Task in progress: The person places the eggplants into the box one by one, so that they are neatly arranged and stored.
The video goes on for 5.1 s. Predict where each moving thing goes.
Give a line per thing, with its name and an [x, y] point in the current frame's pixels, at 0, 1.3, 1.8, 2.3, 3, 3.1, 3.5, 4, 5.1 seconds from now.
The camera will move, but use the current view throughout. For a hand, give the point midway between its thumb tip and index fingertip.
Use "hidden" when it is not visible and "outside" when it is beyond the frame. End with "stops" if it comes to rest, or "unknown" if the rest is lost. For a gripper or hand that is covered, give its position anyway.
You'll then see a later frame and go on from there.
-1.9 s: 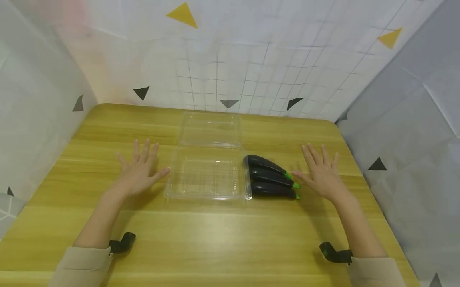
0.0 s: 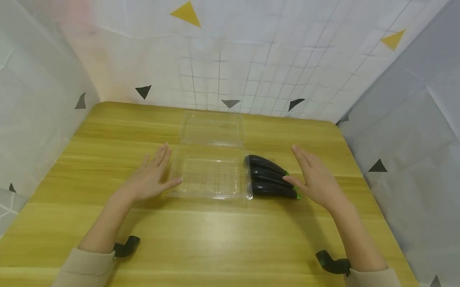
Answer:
left hand: [180, 164] [186, 174] unknown
right hand: [294, 163] [289, 170] [288, 172] [284, 176] [280, 187] [279, 187] [279, 188] [278, 191] [276, 194]

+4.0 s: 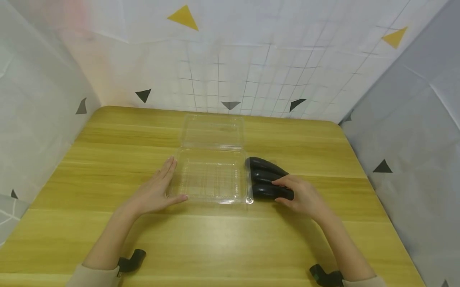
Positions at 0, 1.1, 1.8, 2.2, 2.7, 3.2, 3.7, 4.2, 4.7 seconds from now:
dark purple eggplant with green stem: [275, 192] [274, 195] [276, 196] [277, 196] [282, 192] [282, 176] [270, 169] [262, 166] [252, 162]
right hand: [279, 193] [278, 197] [280, 198] [283, 198] [290, 194] [288, 179] [275, 171] [267, 168] [257, 165]

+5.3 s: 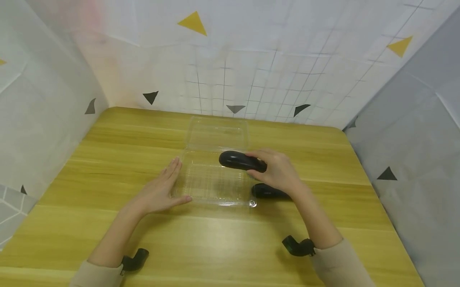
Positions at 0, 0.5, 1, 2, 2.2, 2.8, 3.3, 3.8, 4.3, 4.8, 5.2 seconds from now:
dark purple eggplant with green stem: [246, 163] [236, 162] [227, 162] [215, 161] [214, 162] [215, 167] stops
right hand: [251, 164] [241, 164] [233, 164] [221, 162] [220, 163] [218, 169] [221, 170] [228, 169] [240, 169] [252, 172] [259, 172]

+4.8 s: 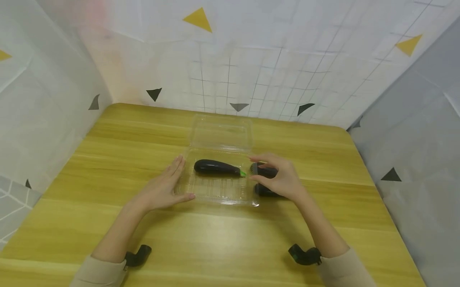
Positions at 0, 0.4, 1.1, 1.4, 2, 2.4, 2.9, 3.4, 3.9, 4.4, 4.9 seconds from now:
dark purple eggplant with green stem: [273, 192] [273, 192] [273, 192] [273, 192] [273, 192] [277, 189] [277, 194] [286, 188] [286, 177] [275, 174] [268, 172]
right hand: [256, 171] [263, 171] [280, 176] [284, 179] [286, 187] [283, 193] [286, 196] [300, 189] [301, 181] [290, 177] [281, 176]

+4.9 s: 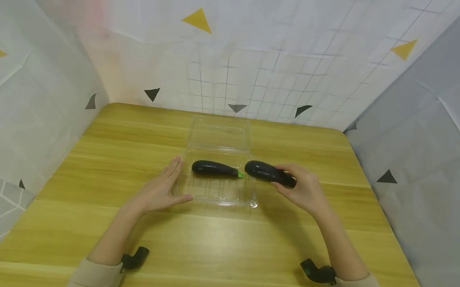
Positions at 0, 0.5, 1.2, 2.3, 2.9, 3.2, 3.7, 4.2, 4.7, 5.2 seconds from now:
dark purple eggplant with green stem: [272, 174] [270, 171] [260, 169] [240, 165] [231, 165] [225, 166] [219, 170] [214, 176] [214, 179] [214, 180]
right hand: [279, 177] [276, 174] [267, 173] [247, 168] [237, 168] [232, 169] [226, 172] [222, 177] [220, 181] [220, 181]

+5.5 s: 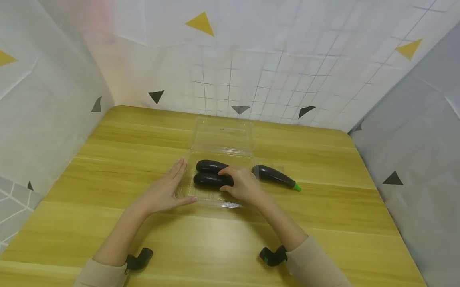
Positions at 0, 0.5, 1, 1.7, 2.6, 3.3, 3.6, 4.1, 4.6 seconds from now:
right hand: [224, 183] [230, 179] [243, 177] [259, 175] [275, 179] [285, 180] stops

